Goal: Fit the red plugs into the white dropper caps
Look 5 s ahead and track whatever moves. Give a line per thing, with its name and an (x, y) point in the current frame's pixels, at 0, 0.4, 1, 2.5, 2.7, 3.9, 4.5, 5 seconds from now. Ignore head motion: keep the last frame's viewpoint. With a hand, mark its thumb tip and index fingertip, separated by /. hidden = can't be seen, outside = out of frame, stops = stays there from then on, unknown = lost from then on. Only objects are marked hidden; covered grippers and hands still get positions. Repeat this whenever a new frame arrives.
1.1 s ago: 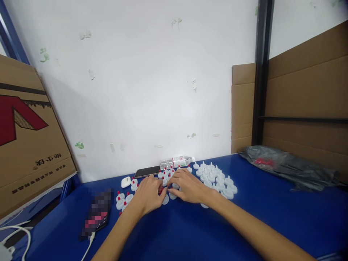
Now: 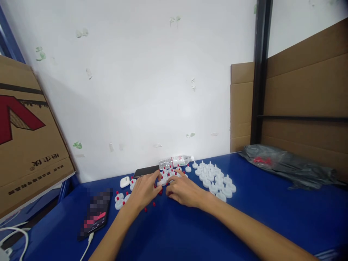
white dropper cap: (176, 181) (180, 174) (174, 177) (174, 177) (174, 171) (184, 157) (189, 182) (188, 182)
small red plug: hidden hidden hidden (174, 171) (176, 166) hidden (186, 176) (186, 177)
left hand: (157, 184)/(160, 181) (160, 181)/(164, 181) (166, 181)/(171, 181) (166, 180)/(173, 176) (165, 178)/(172, 168) (164, 185)/(167, 182) (166, 186)/(168, 184) (166, 188)/(169, 187)
right hand: (170, 195)/(168, 198) (173, 175)/(171, 177) (170, 172)/(168, 174) (171, 168)/(169, 175) (175, 163)/(174, 166) (183, 156)/(184, 160) (186, 177)/(188, 178) (199, 167)/(198, 169)

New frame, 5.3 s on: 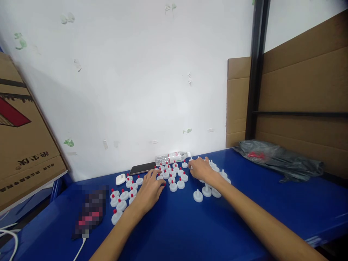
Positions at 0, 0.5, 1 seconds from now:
white dropper cap: (190, 162) (190, 162) (180, 161)
right hand: (193, 169)/(190, 168) (193, 170)/(189, 170) (180, 164)/(176, 160)

